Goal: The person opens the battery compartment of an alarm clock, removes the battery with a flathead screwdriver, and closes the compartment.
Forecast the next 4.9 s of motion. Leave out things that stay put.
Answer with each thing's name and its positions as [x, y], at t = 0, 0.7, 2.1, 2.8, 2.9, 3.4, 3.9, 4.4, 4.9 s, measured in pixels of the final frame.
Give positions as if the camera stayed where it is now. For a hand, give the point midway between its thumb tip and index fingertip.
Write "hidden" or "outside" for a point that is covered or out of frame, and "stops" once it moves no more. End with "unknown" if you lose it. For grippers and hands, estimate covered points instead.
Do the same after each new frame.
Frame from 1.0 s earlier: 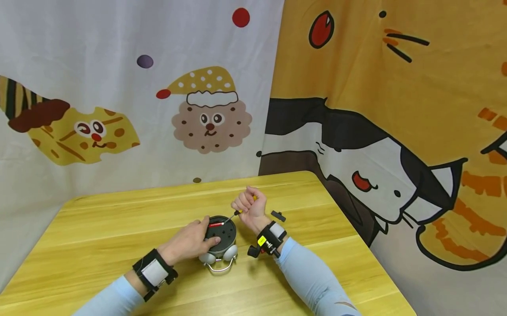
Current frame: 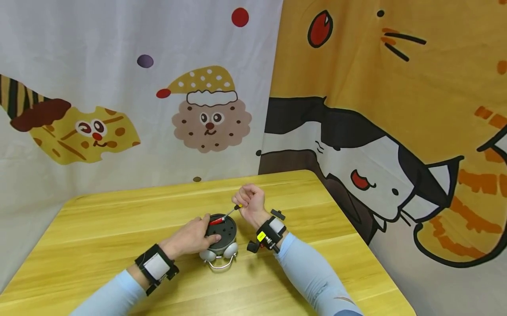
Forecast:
yellow-handled screwdriver: [242, 203] [243, 201] [250, 195] [259, 190] [258, 192] [255, 198] [254, 203] [252, 208] [255, 210]
right hand: [250, 192] [250, 190] [248, 182] [255, 183] [253, 186] [252, 202] [253, 208] [248, 211] [252, 214]

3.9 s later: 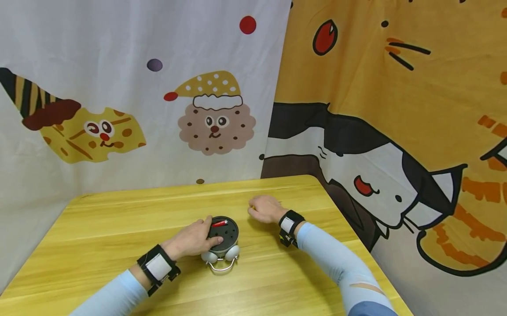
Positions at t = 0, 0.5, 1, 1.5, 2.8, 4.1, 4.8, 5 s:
right hand: [255, 211] [250, 214] [254, 217] [255, 217] [238, 214] [227, 226] stops

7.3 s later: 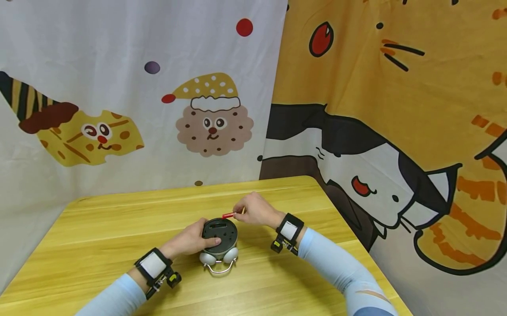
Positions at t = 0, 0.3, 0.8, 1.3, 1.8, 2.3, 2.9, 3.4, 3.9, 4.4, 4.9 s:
red battery: [229, 215] [231, 215] [236, 214] [240, 214] [244, 217] [250, 220] [255, 222] [257, 224] stops
right hand: [236, 217] [238, 217] [242, 217] [246, 216] [250, 219] [254, 221] [261, 225] [263, 232] [262, 233] [263, 228] [270, 217]

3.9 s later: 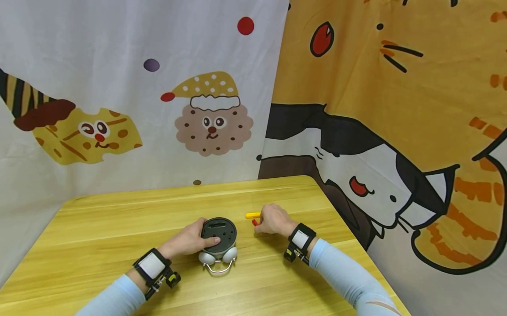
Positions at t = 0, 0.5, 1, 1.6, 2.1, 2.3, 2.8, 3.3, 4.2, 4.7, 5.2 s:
black battery cover: hidden hidden [278, 220] [278, 220] [277, 218] [277, 218] [277, 217] [276, 218] [274, 218] [269, 216] [260, 210]
right hand: [261, 232] [262, 227] [269, 217] [281, 213] [280, 221] [280, 221] [279, 222] [279, 222] [277, 219] [271, 216] [263, 211]

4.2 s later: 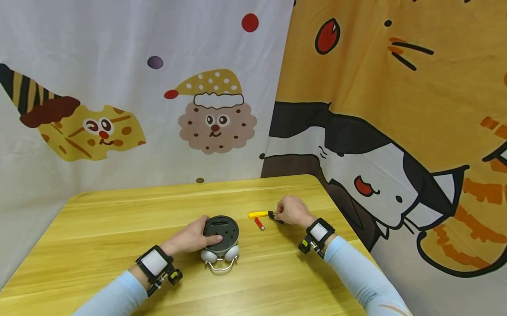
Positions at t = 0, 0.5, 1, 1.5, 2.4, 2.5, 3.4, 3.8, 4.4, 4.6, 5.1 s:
black battery cover: [276, 218] [272, 215] [262, 209] [251, 207] [226, 218] [224, 218] [219, 220] stops
right hand: [279, 219] [274, 215] [266, 210] [253, 208] [229, 218] [228, 219] [222, 222] stops

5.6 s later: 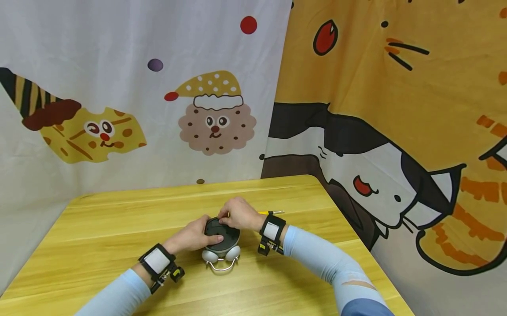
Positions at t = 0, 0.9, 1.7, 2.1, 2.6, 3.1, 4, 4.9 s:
left hand: [220, 235] [220, 235] [221, 231] [221, 229] [222, 246] [217, 254] [217, 251] [216, 249]
right hand: [220, 222] [221, 231] [223, 228] [227, 235] [233, 248] [233, 251] [233, 250] [233, 246]

